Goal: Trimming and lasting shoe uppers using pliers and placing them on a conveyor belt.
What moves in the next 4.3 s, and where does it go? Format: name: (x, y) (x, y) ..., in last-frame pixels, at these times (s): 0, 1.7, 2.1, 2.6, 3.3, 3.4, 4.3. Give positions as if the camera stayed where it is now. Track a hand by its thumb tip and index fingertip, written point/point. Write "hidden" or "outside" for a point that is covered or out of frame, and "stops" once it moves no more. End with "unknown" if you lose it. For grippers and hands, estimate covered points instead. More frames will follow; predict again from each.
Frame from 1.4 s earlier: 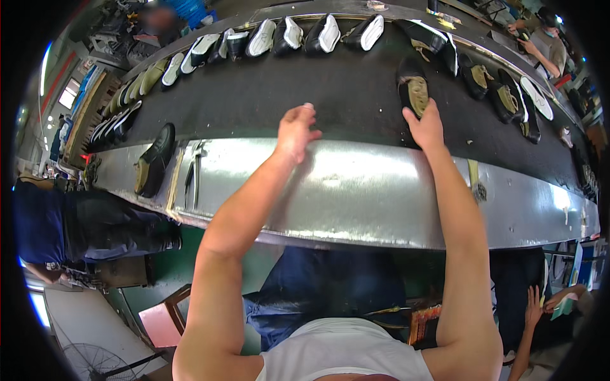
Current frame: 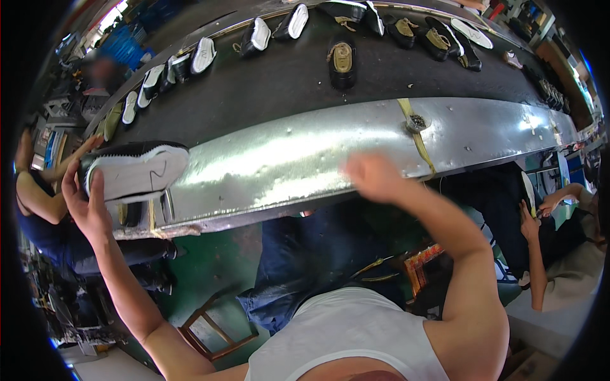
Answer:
black shoe with white insole marked 2: (133, 172) (296, 293) (297, 293) (305, 323) (328, 278) (330, 278) (318, 273)
lasting pliers with yellow handles: (370, 271) (315, 267) (320, 246) (332, 268) (349, 287) (346, 284) (338, 279)
left hand: (93, 173)/(81, 160) (289, 250)/(288, 238) (285, 251)/(282, 238) (322, 303)/(289, 269) (327, 285)/(315, 254) (332, 289)/(319, 258) (307, 263)/(308, 254)
right hand: (342, 171)/(355, 173) (335, 277)/(334, 268) (322, 264)/(322, 253) (332, 281)/(326, 264) (368, 287)/(359, 272) (366, 283)/(356, 268) (361, 281)/(357, 268)

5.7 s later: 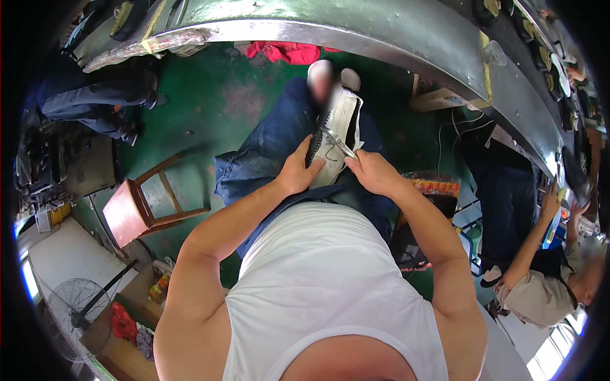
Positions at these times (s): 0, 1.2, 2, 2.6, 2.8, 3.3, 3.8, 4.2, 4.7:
lasting pliers with yellow handles: (341, 146) (361, 153) (355, 151) (368, 155) (379, 147) (369, 123) (361, 168) (347, 175) (352, 192)
left hand: (320, 159)/(310, 136) (321, 137)/(319, 135) (336, 131)/(330, 122) (349, 129)/(338, 123) (353, 130)/(339, 123) (357, 135)/(334, 122) (352, 134)/(325, 124) (350, 135)/(324, 123) (339, 154)/(321, 122)
right hand: (346, 161)/(356, 164) (370, 176)/(372, 171) (358, 171)/(362, 170) (376, 170)/(363, 171) (391, 165)/(384, 163) (372, 139)/(377, 149) (375, 187)/(373, 172) (360, 189)/(364, 180) (368, 204)/(370, 199)

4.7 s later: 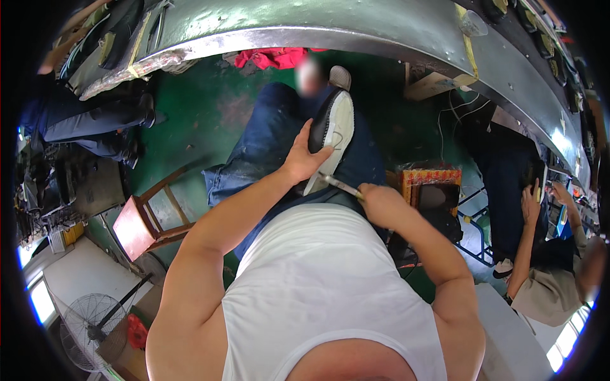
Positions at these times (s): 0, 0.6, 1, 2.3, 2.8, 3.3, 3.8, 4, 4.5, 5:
black shoe with white insole marked 2: (328, 141) (334, 136) (274, 98) outside stops
black shoe with white insole marked 2: hidden hidden outside outside outside outside outside outside (237, 64) (308, 135)
lasting pliers with yellow handles: (344, 187) (345, 156) (411, 27) outside outside outside outside outside (371, 2) (344, 140)
left hand: (327, 150)/(307, 120) (324, 169)/(304, 132) (242, 128)/(247, 89) outside outside outside outside unknown
right hand: (363, 198)/(365, 192) (351, 169)/(360, 172) (418, 48)/(425, 42) outside outside outside outside outside (366, 24)/(368, 22) (343, 163)/(345, 161)

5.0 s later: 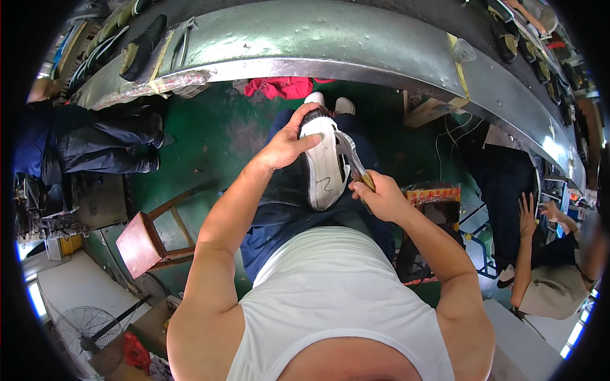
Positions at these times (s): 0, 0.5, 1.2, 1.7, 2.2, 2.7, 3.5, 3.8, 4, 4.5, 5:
black shoe with white insole marked 2: (322, 160) (327, 158) (332, 164) (326, 161) (324, 164) (327, 164) (315, 165) (310, 137) (316, 136) (339, 180) (342, 188)
lasting pliers with yellow handles: (356, 164) (357, 150) (351, 138) (354, 131) (355, 138) (358, 159) (333, 145) (420, 21) (388, 42) (410, 54) (410, 54)
left hand: (322, 140)/(319, 104) (321, 148)/(320, 106) (316, 151)/(328, 107) (318, 130)/(304, 127) (303, 137)/(296, 148) (325, 120)/(321, 114) (302, 132)/(301, 115) (303, 140)/(282, 96) (321, 151)/(285, 111) (318, 161)/(321, 134) (317, 152)/(344, 161)
right hand: (355, 185)/(356, 184) (357, 159)/(353, 166) (359, 160)/(364, 161) (337, 154)/(353, 147) (347, 160)/(356, 154) (358, 179)/(355, 178) (342, 165)/(343, 160) (413, 39)/(427, 29) (386, 69)/(396, 56) (351, 159)/(338, 168) (355, 172)/(343, 181)

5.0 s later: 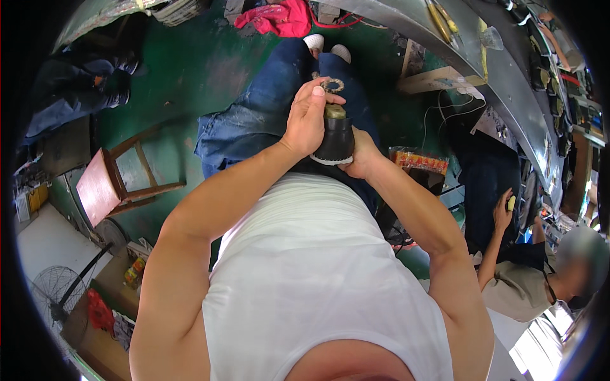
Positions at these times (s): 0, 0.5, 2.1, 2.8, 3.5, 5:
black shoe with white insole marked 2: (333, 133) (337, 121) (303, 106) (304, 104) (299, 101) (334, 100)
lasting pliers with yellow handles: (440, 19) (440, 19) (440, 19) (368, 75) (322, 84) hidden
left hand: (316, 85)/(342, 103) (320, 67)/(348, 92) (297, 75)/(294, 48) (298, 67)/(298, 48) (293, 68)/(299, 52) (309, 123)/(299, 85)
right hand: (347, 119)/(333, 126) (350, 116)/(339, 124) (305, 84)/(305, 48) (367, 96)/(366, 102) (335, 101)/(345, 103) (351, 111)/(348, 108)

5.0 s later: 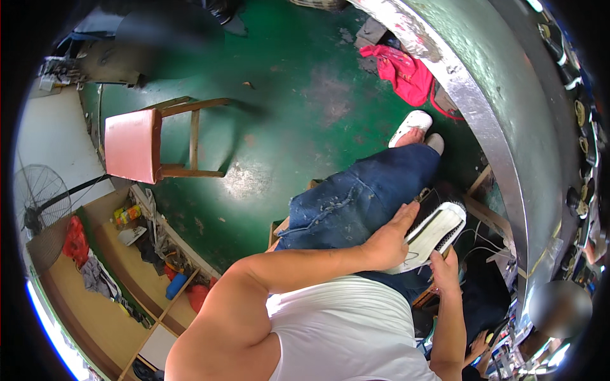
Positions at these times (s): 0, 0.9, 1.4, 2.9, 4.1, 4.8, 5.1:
black shoe with white insole marked 2: (429, 233) (425, 239) (422, 223) (439, 243) (418, 229) (413, 233) (415, 233)
lasting pliers with yellow handles: hidden (421, 264) (405, 257) (431, 261) (438, 258) (428, 242) (414, 244)
left hand: (400, 243)/(413, 203) (398, 266)/(402, 213) (406, 214)/(400, 200) (410, 248)/(434, 214) (412, 236)/(424, 214) (420, 212)/(423, 208) (428, 225)/(427, 202)
right hand: (433, 248)/(431, 241) (426, 284)/(441, 265) (404, 283)/(412, 274) (429, 271)/(418, 267) (430, 275)/(429, 270) (427, 264)/(430, 263) (410, 261)/(409, 259)

